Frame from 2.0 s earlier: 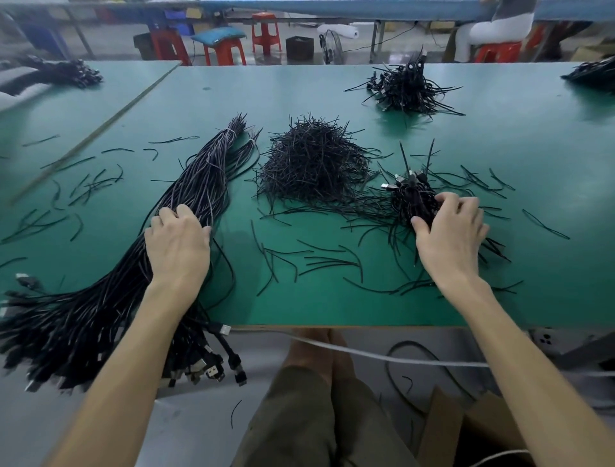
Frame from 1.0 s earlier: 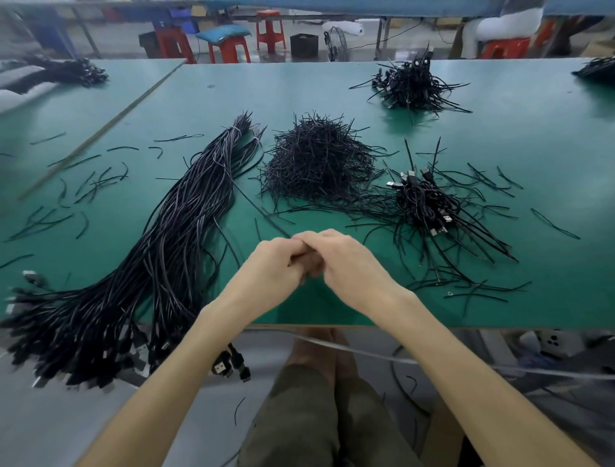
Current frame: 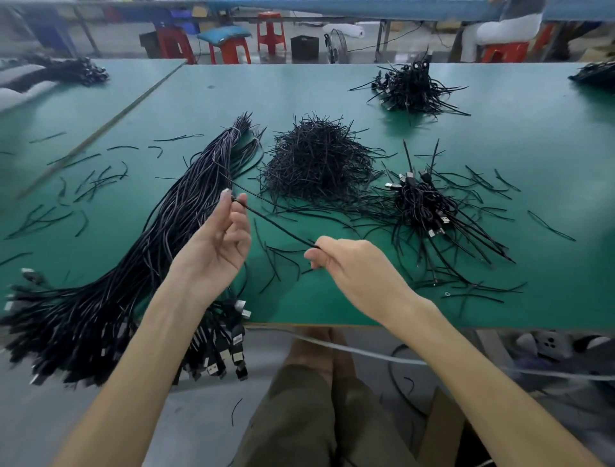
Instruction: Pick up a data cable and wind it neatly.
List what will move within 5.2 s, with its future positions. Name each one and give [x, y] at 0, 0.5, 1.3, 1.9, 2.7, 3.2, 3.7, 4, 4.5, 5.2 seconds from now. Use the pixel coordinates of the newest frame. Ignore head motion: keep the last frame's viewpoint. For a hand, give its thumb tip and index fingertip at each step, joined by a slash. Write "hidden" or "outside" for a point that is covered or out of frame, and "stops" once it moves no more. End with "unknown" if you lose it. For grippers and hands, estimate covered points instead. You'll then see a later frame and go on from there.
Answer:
black USB data cable: [279, 226] [287, 275] [292, 262] [283, 231] [306, 235] [313, 235] [288, 218] [299, 224] [304, 253] [298, 267]
left hand: [227, 195]/[243, 199] [258, 204]/[268, 244] [246, 185]/[251, 229] [252, 186]/[282, 181] [293, 201]/[330, 199] [285, 207]/[295, 224] [304, 219]/[315, 245] [302, 229]/[313, 237] [301, 244]/[291, 255] [294, 256]/[285, 282]
right hand: [309, 250]/[323, 264] [314, 269]/[349, 287] [324, 228]/[354, 267] [320, 226]/[340, 269] [317, 224]/[330, 264] [291, 249]/[297, 231] [302, 252]/[295, 221] [307, 248]/[301, 213] [321, 259]/[304, 249] [304, 277]/[294, 234]

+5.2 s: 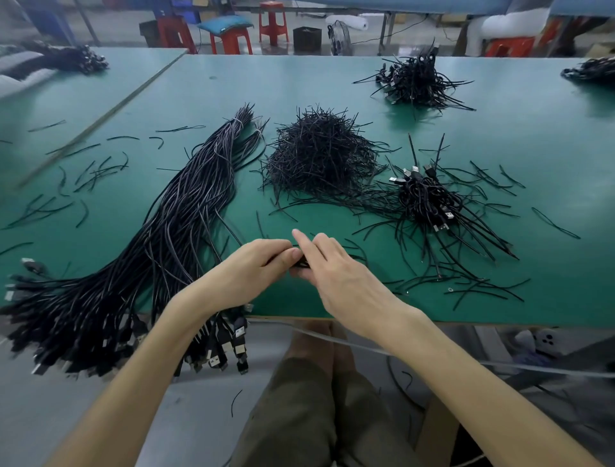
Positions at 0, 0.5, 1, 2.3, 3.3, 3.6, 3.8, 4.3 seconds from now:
black USB data cable: [302, 261] [289, 282] [283, 218] [295, 221] [307, 229] [317, 229] [318, 233] [318, 247]
short black twist tie: hidden hidden hidden [353, 238] [311, 247] [313, 244] [312, 248] hidden
left hand: [298, 250]/[289, 276] [305, 256]/[305, 299] [274, 213]/[274, 243] [284, 214]/[280, 246] [294, 216]/[286, 247] [305, 214]/[297, 262] [306, 218]/[296, 262] [311, 225]/[292, 263]
right hand: [307, 271]/[298, 228] [328, 275]/[319, 276] [340, 238]/[355, 214] [345, 236]/[350, 243] [318, 245]/[319, 253] [317, 240]/[316, 254] [316, 246]/[317, 258] [304, 263]/[306, 251]

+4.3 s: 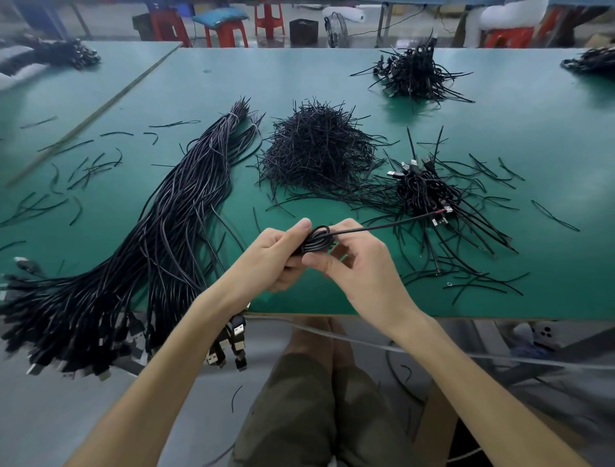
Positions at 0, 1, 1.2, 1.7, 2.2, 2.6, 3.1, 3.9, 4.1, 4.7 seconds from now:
black USB data cable: [315, 242] [310, 251] [299, 271] [294, 260] [292, 249] [303, 249] [311, 250] [299, 255] stops
left hand: [307, 220]/[289, 259] [312, 230]/[306, 262] [314, 235]/[312, 267] [307, 231]/[299, 258] [295, 258]/[298, 250] [300, 233]/[309, 255] [312, 275]/[322, 242] [291, 224]/[290, 225] [292, 217]/[295, 261] [294, 262]/[304, 250]
right hand: [301, 258]/[303, 246] [317, 246]/[335, 259] [310, 258]/[328, 267] [305, 254]/[324, 263] [301, 257]/[322, 261] [316, 252]/[330, 259] [317, 256]/[333, 264] [307, 254]/[325, 264] [311, 252]/[329, 263] [312, 260]/[325, 267]

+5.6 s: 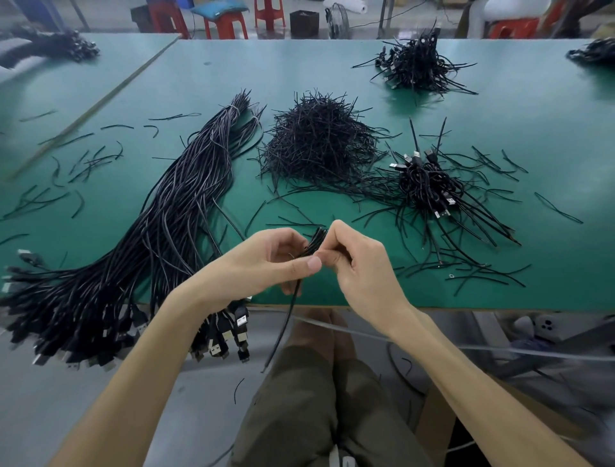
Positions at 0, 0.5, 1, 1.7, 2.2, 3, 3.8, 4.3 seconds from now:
black USB data cable: [311, 246] [308, 233] [324, 222] [418, 161] [425, 170] hidden hidden hidden
black USB data cable: hidden hidden hidden hidden [222, 219] [331, 215] [319, 224] [316, 213]
left hand: [319, 262]/[313, 260] [310, 253]/[297, 238] [314, 231]/[313, 233] [231, 203]/[214, 201] [212, 208]/[197, 200] [297, 230]/[297, 251] [305, 239]/[302, 257] [299, 229]/[313, 236]
right hand: [321, 251]/[330, 260] [312, 249]/[318, 253] [325, 230]/[325, 245] [419, 158]/[426, 156] [423, 174]/[445, 164] [391, 207]/[356, 190] [345, 207]/[339, 217] [353, 193]/[345, 209]

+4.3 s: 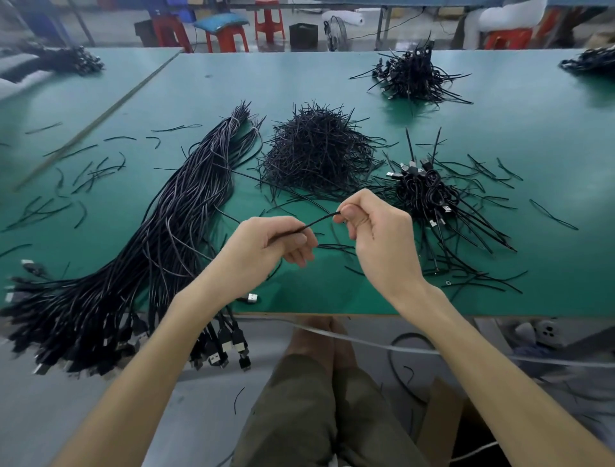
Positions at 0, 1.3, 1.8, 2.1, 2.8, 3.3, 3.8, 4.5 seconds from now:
black USB data cable: [313, 222] [278, 240] [315, 241] [274, 224] [296, 224] [283, 223] [305, 223] [294, 224]
left hand: [297, 238]/[310, 245] [241, 189]/[254, 200] [309, 250]/[323, 251] [255, 187]/[279, 184] [278, 197]/[314, 191] [272, 207]/[272, 256] [307, 225]/[328, 249] [257, 189]/[273, 206]
right hand: [349, 202]/[341, 218] [315, 258]/[317, 267] [327, 206]/[362, 249] [306, 238]/[337, 286] [314, 216]/[335, 265] [333, 202]/[359, 247] [327, 192]/[336, 244] [289, 245]/[305, 232]

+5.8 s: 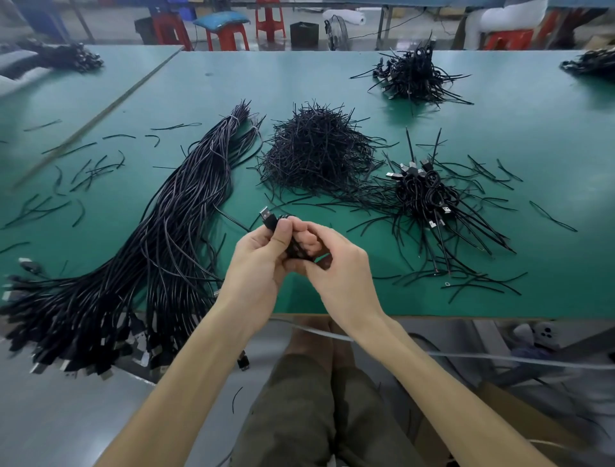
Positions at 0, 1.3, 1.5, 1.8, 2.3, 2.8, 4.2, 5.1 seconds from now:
black USB data cable: [292, 245] [306, 268] [308, 273] [312, 266] [309, 258] [278, 221] [315, 243] [312, 250]
short black twist tie: hidden hidden hidden hidden hidden [344, 247] [305, 254] hidden
left hand: [288, 221]/[306, 231] [303, 251]/[292, 275] [315, 254]/[293, 277] [308, 250]/[286, 274] [305, 244]/[290, 278] [263, 215]/[267, 250] [310, 223]/[291, 266] [308, 232]/[286, 278]
right hand: [293, 261]/[295, 220] [325, 272]/[312, 269] [325, 279]/[308, 270] [323, 273]/[314, 263] [320, 264]/[308, 253] [342, 249]/[357, 241] [302, 263]/[304, 222] [320, 252]/[327, 256]

